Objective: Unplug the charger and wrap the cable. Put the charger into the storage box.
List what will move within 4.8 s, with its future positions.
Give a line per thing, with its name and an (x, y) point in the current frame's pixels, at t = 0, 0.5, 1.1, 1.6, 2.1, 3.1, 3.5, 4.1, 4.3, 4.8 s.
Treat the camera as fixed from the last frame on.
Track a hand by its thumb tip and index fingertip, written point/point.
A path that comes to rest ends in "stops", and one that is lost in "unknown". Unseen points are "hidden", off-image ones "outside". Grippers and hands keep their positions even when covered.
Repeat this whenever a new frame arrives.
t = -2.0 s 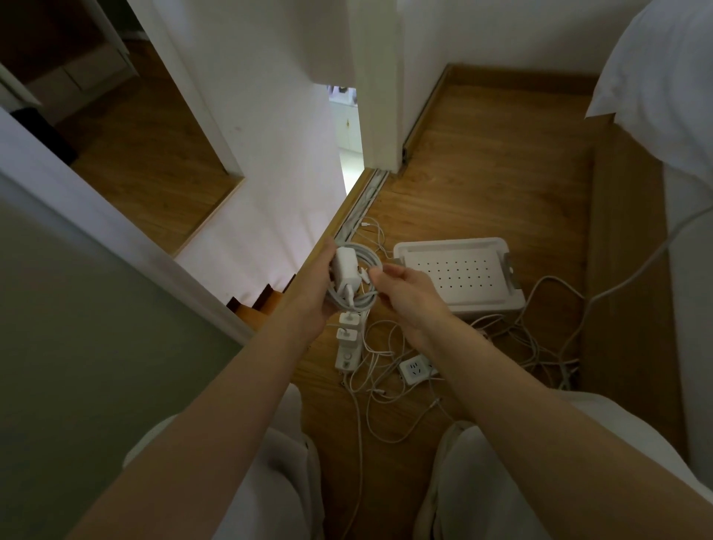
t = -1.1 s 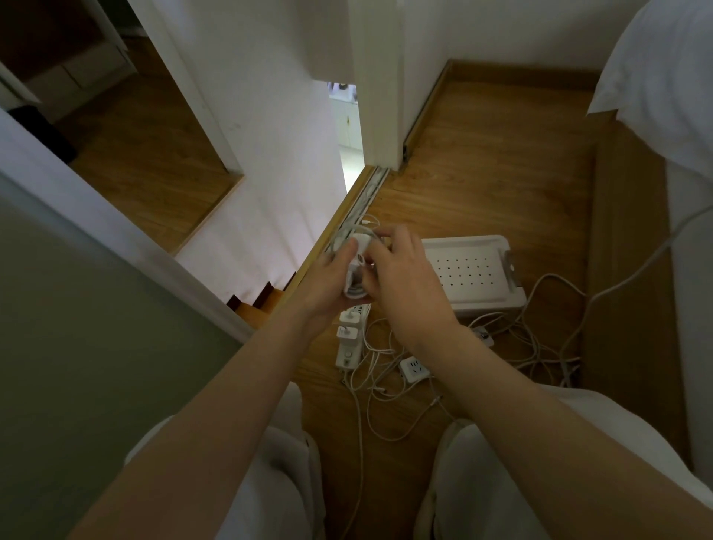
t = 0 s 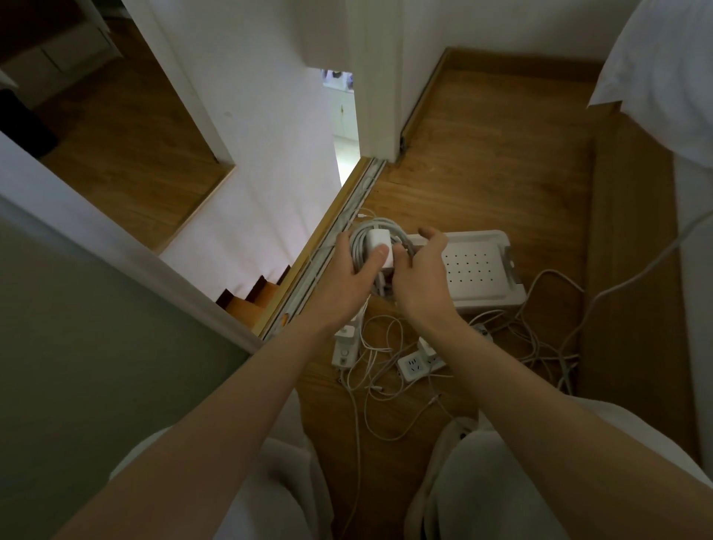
white charger with grey cable: (379, 249) (415, 259) (472, 282) (469, 287) (467, 288) (510, 266) (529, 267) (536, 245) (542, 228) (454, 270)
white perforated box lid: (466, 268) (466, 268) (466, 268) (452, 270) (454, 268) (454, 268) (456, 266) (468, 251) (468, 236) (411, 231)
left hand: (383, 242)/(373, 229) (410, 246)/(407, 252) (407, 286)/(400, 273) (403, 274)/(393, 252) (415, 264)/(415, 244) (469, 296)/(468, 269) (470, 294)/(468, 268) (477, 284)/(476, 278) (471, 267)/(472, 258) (417, 254)/(415, 246)
right hand: (399, 240)/(411, 226) (400, 231)/(409, 265) (447, 281)/(480, 273) (450, 284)/(476, 272) (449, 282)/(476, 272) (505, 269)/(519, 254) (515, 271)/(532, 258) (513, 243)/(537, 227) (515, 224)/(543, 209) (441, 273)/(456, 253)

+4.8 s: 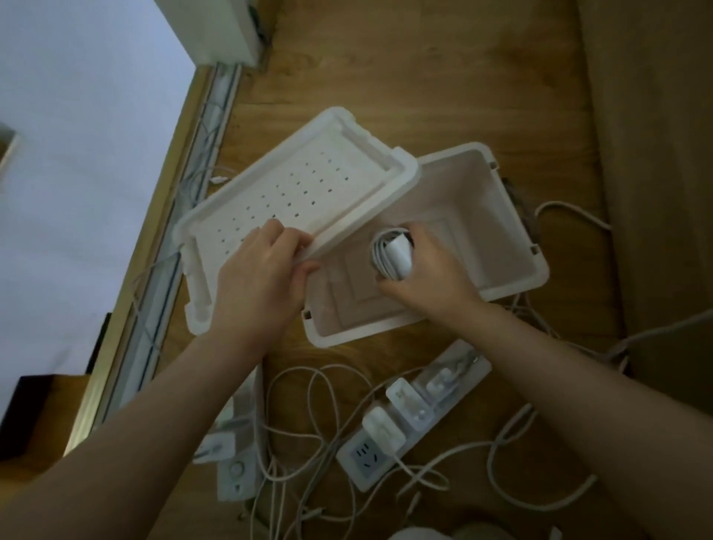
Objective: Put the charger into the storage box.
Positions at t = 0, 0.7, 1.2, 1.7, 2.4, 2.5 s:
white charger with grey cable: (397, 255) (351, 275) (375, 213) stops
white perforated box lid: (287, 208) (207, 237) (205, 215) (271, 204) (360, 252) (354, 261)
white plastic storage box: (429, 239) (401, 244) (426, 207) (493, 152) (428, 157) (425, 163)
left hand: (312, 259)/(304, 242) (260, 267)/(250, 252) (253, 241)/(238, 228) (314, 235)/(309, 221) (316, 305)/(329, 256) (318, 305)/(327, 260)
right hand: (373, 277)/(393, 226) (291, 310)/(310, 268) (367, 286)/(347, 275) (429, 200)/(412, 193) (395, 236)/(363, 226) (386, 249)/(356, 237)

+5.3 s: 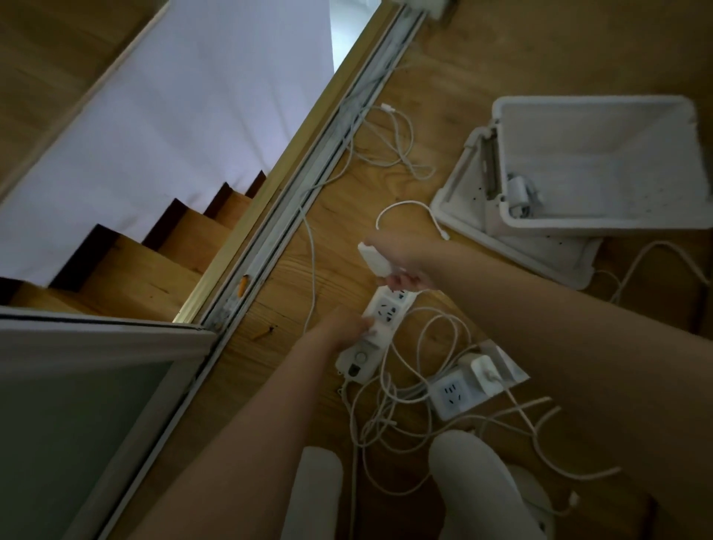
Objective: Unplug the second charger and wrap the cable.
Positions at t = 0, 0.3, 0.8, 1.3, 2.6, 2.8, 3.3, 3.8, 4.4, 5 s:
white charger with white cable: (375, 259) (423, 245) (443, 160) hidden hidden hidden hidden hidden hidden hidden
white power strip: (375, 332) (385, 332) (388, 375) stops
left hand: (373, 318)/(361, 325) (373, 254)/(385, 273) (511, 151)/(527, 169) unknown
right hand: (362, 247)/(375, 269) (429, 186)/(417, 244) (497, 238)/(467, 173) unknown

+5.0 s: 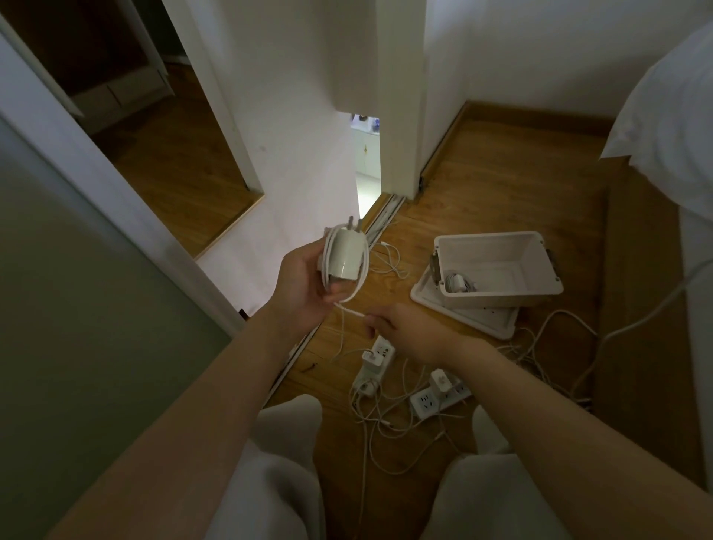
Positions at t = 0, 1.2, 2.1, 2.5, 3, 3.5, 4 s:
white charger with white cable: (346, 254) (333, 263) (344, 307) (337, 281) (327, 249) (310, 243) (354, 257)
left hand: (338, 233)/(369, 241) (328, 245)/(317, 255) (351, 293)/(347, 295) (339, 268)/(329, 263) (325, 231)/(332, 238) (289, 222)/(330, 237) (344, 225)/(370, 244)
right hand: (365, 314)/(370, 337) (344, 315)/(333, 314) (403, 276)/(402, 296) (370, 281)/(364, 290) (354, 298)/(333, 300) (370, 274)/(367, 278) (375, 287)/(356, 292)

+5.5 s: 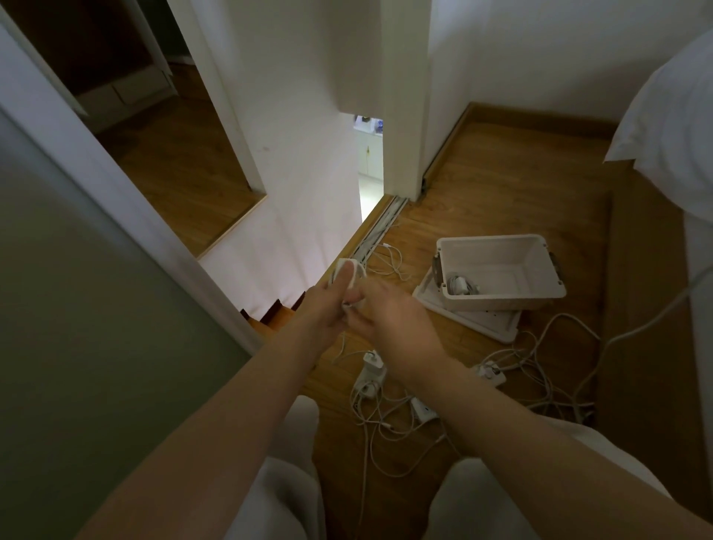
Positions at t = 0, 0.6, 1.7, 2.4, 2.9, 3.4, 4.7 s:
white charger with white cable: (349, 275) (373, 254) (402, 268) (387, 266) (391, 274) (399, 268) (427, 285)
left hand: (354, 264)/(359, 283) (374, 239)/(380, 239) (410, 250)/(411, 234) (386, 246)/(390, 249) (387, 248)/(399, 269) (394, 256)/(405, 276) (439, 287)/(425, 264)
right hand: (349, 296)/(346, 289) (425, 265)/(419, 266) (406, 292)/(397, 284) (398, 280)/(393, 288) (388, 283)/(388, 268) (397, 297)/(382, 263) (430, 296)/(415, 294)

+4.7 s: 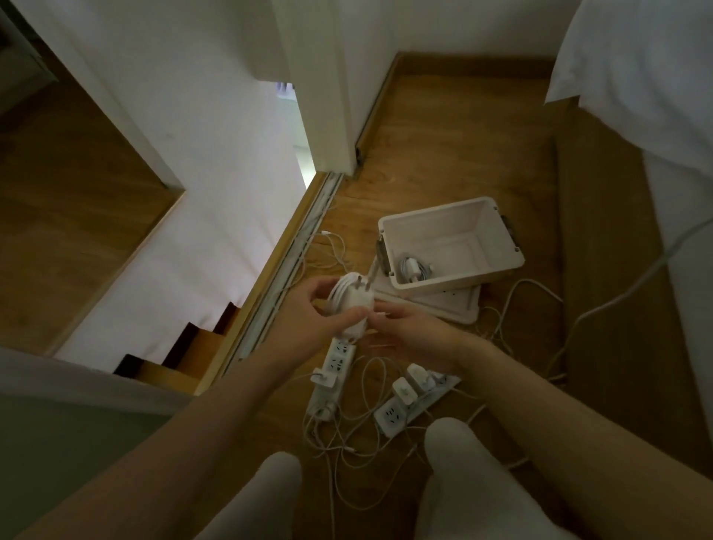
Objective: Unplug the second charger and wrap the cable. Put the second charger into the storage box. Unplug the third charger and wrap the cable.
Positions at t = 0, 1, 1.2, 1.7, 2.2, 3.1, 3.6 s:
white charger with white cable: (354, 304) (449, 247) (430, 259) (420, 283) (418, 282) (407, 284) (407, 284)
white plastic storage box: (449, 244) (443, 244) (437, 254) (430, 261) (429, 262) (412, 270) (412, 270)
white power strip: (332, 376) (332, 376) (332, 376) (332, 376) (332, 376) (330, 367) (334, 355)
small white charger with thin cable: (323, 379) (323, 379) (323, 379) (323, 379) (323, 379) (328, 388) (332, 367)
left hand: (368, 306)/(349, 274) (400, 290)/(410, 278) (377, 299)/(388, 291) (374, 295)/(385, 289) (375, 295)/(387, 286) (329, 400)/(327, 386) (339, 382)/(333, 336)
right hand: (362, 314)/(345, 312) (459, 247)/(459, 251) (438, 259)/(442, 267) (432, 284)/(435, 287) (426, 286)/(430, 274) (306, 387)/(324, 386) (323, 354)/(333, 340)

